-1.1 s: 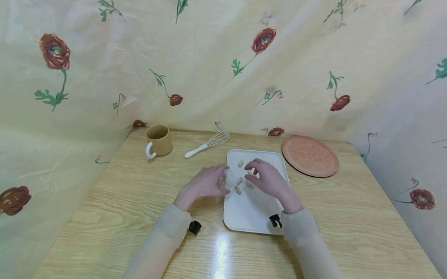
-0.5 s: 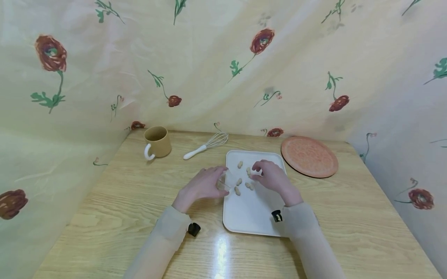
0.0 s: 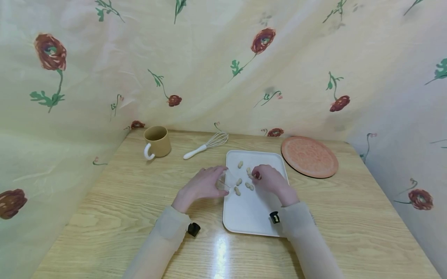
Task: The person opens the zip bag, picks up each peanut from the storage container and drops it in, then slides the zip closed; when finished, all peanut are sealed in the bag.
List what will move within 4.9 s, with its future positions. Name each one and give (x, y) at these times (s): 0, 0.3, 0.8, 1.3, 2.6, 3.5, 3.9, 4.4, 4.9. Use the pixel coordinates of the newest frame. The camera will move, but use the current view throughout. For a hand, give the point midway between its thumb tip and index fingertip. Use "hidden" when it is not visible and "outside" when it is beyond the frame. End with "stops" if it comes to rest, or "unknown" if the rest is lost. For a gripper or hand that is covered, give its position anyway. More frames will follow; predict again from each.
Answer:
peanut in shell: (251, 177) (252, 177) (253, 177) (254, 173) (229, 182) hidden hidden hidden hidden
right hand: (259, 178) (260, 178) (261, 179) (263, 174) (238, 182) (240, 181) (246, 174) (249, 163) (247, 165)

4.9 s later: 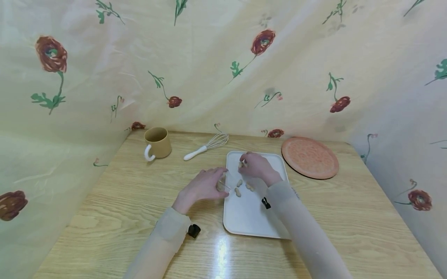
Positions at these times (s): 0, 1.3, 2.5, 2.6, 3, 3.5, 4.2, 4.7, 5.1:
peanut in shell: (240, 165) (240, 166) (233, 181) (232, 181) hidden hidden hidden hidden hidden
right hand: (247, 166) (246, 166) (239, 181) (239, 182) (239, 182) (239, 182) (253, 169) (255, 172) (255, 173)

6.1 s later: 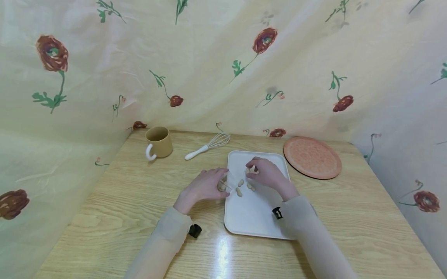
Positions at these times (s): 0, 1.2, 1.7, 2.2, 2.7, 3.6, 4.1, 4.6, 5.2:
peanut in shell: (247, 170) (233, 180) hidden hidden hidden hidden hidden hidden hidden
peanut in shell: (251, 187) (251, 187) (251, 187) (251, 187) (251, 187) (250, 186) (250, 186) (251, 180) (236, 181)
right hand: (254, 172) (239, 182) (239, 182) (244, 179) (256, 177) (256, 187) (256, 186) (258, 180) (244, 182)

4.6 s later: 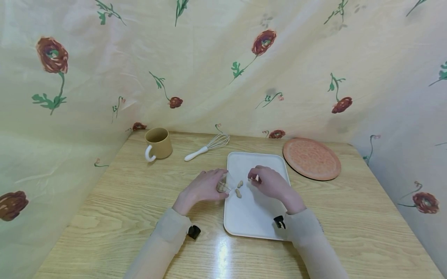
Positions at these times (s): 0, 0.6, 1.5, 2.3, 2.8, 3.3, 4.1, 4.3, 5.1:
peanut in shell: (250, 181) (235, 182) hidden hidden hidden hidden hidden hidden hidden
right hand: (257, 181) (243, 183) (240, 188) (247, 181) (249, 184) (248, 187) (251, 186) (252, 184) (242, 185)

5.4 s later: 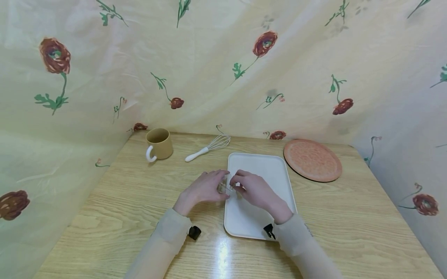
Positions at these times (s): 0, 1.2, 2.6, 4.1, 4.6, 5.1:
peanut in shell: (240, 195) (240, 195) (239, 193) (234, 180) hidden hidden

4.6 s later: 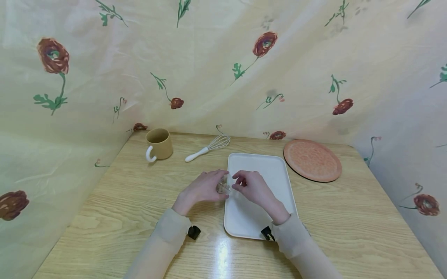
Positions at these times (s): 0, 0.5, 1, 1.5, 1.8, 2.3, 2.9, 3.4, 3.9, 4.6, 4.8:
clear plastic zip bag: (223, 186) (223, 186) (223, 185) (221, 185) (220, 185) (212, 198) (214, 193) stops
left hand: (236, 184) (236, 184) (236, 181) (236, 178) (235, 179) (233, 178) (231, 172) (233, 171) stops

